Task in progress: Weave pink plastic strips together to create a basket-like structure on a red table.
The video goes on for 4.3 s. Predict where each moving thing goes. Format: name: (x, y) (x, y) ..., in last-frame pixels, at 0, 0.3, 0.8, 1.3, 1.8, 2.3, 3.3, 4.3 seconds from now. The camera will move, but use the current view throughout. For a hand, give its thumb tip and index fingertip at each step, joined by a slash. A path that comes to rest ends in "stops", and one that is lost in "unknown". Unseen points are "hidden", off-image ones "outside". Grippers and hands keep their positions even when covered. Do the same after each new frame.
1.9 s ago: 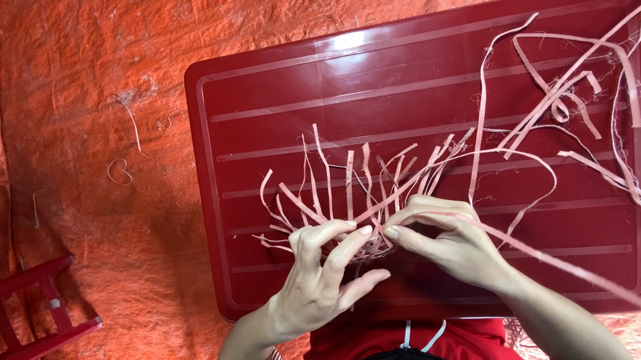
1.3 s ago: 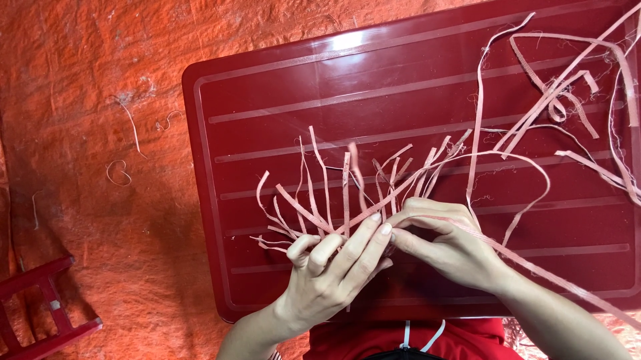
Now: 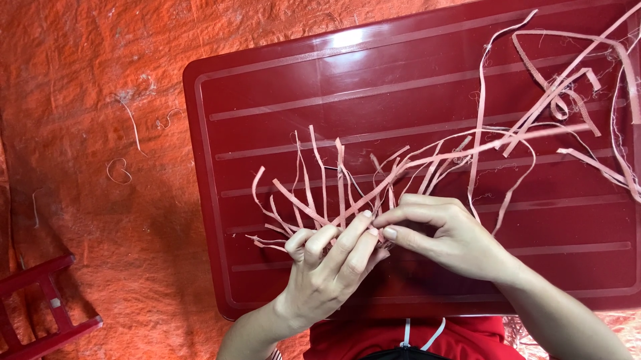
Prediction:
left hand: (389, 248)/(372, 234) (393, 258)/(379, 243) (394, 258)/(380, 234) (392, 255)/(374, 231) (389, 252)/(371, 233) (388, 252)/(357, 223) (390, 263)/(364, 235) (379, 255)/(363, 239)
right hand: (387, 234)/(373, 225) (388, 223)/(384, 219) (391, 221)/(390, 222) (391, 224)/(386, 224) (386, 237)/(376, 235) (384, 236)/(388, 243) (382, 243)/(388, 253) (386, 248)/(377, 250)

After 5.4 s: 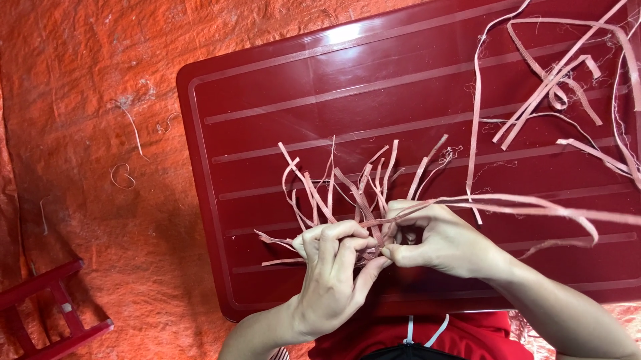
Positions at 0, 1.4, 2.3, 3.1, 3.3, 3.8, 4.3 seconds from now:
left hand: (389, 258)/(371, 243) (382, 256)/(372, 230) (384, 258)/(367, 237) (384, 259)/(370, 239) (383, 259)/(369, 240) (380, 252)/(367, 242) (373, 246)/(364, 247)
right hand: (381, 250)/(391, 253) (381, 233)/(371, 223) (383, 228)/(370, 222) (384, 247)/(374, 240) (384, 247)/(376, 239) (383, 230)/(371, 222) (381, 233)/(371, 228)

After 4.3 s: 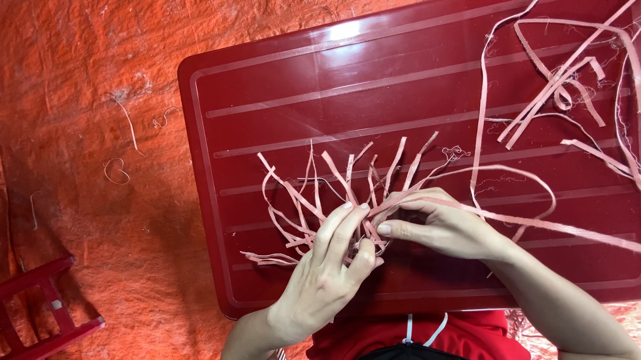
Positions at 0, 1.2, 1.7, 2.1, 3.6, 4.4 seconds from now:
partly woven pink strip basket: (349, 226) (339, 219) (352, 233) (384, 235) (361, 227) (362, 225)
left hand: (374, 244)/(366, 244) (363, 219)/(374, 221) (393, 257)/(393, 257) (406, 281)/(371, 276) (405, 253)/(384, 222) (405, 253)/(369, 239)
right hand: (382, 231)/(372, 226) (396, 193)/(395, 190) (417, 200)/(410, 194) (466, 200)/(466, 187) (398, 225)/(382, 193) (401, 225)/(386, 190)

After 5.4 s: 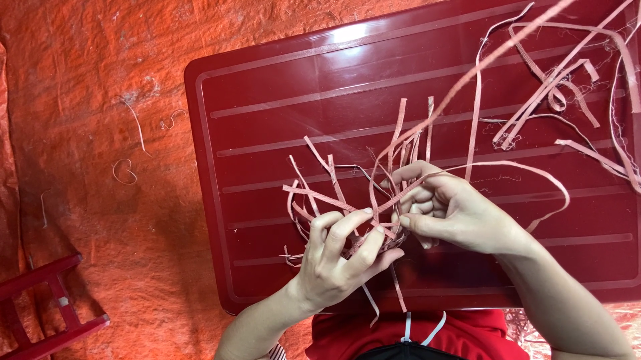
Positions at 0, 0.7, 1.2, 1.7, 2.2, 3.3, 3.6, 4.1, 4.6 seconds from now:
left hand: (403, 247)/(378, 230) (405, 251)/(370, 237) (409, 255)/(371, 238) (408, 257)/(367, 244) (409, 258)/(370, 243) (406, 256)/(383, 230) (406, 257)/(385, 227) (409, 257)/(373, 234) (405, 255)/(379, 234)
right hand: (401, 222)/(387, 185) (401, 226)/(386, 193) (403, 231)/(386, 195) (406, 231)/(388, 196) (405, 233)/(386, 199) (399, 232)/(390, 204) (394, 239)/(387, 209) (399, 243)/(383, 219) (402, 247)/(380, 223)

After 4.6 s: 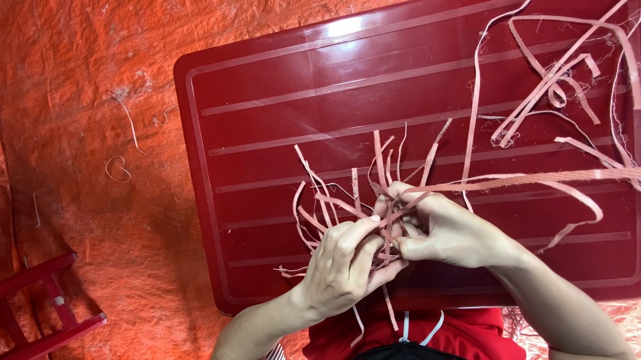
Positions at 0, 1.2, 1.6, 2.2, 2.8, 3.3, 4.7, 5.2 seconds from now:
partly woven pink strip basket: (363, 232) (363, 228) (363, 228) (359, 227) (355, 225) (354, 222) (354, 229) (354, 256)
left hand: (404, 255)/(377, 234) (413, 257)/(376, 214) (406, 252)/(381, 220) (404, 257)/(380, 226) (395, 246)/(374, 205) (391, 241)/(368, 203) (398, 252)/(386, 224) (403, 281)/(401, 280)
right hand: (401, 246)/(378, 223) (386, 241)/(373, 210) (393, 234)/(378, 209) (383, 240)/(403, 224) (387, 205)/(396, 224) (398, 210)/(393, 204) (397, 235)/(394, 225) (405, 249)/(396, 252)

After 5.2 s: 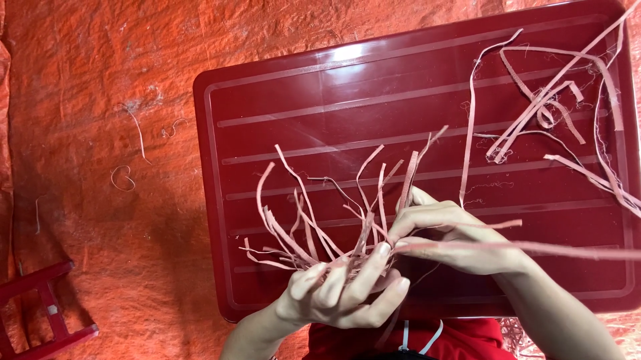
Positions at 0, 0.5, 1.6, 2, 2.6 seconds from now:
partly woven pink strip basket: (351, 255) (415, 236) (393, 230) (391, 226) (380, 231)
left hand: (396, 278)/(394, 276) (371, 292)/(336, 262) (385, 252)/(367, 220) (387, 249)/(366, 214) (396, 253)/(395, 244)
right hand: (398, 250)/(390, 254) (478, 224)/(471, 214) (431, 223)/(423, 218) (429, 220)/(424, 213) (414, 231)/(409, 226)

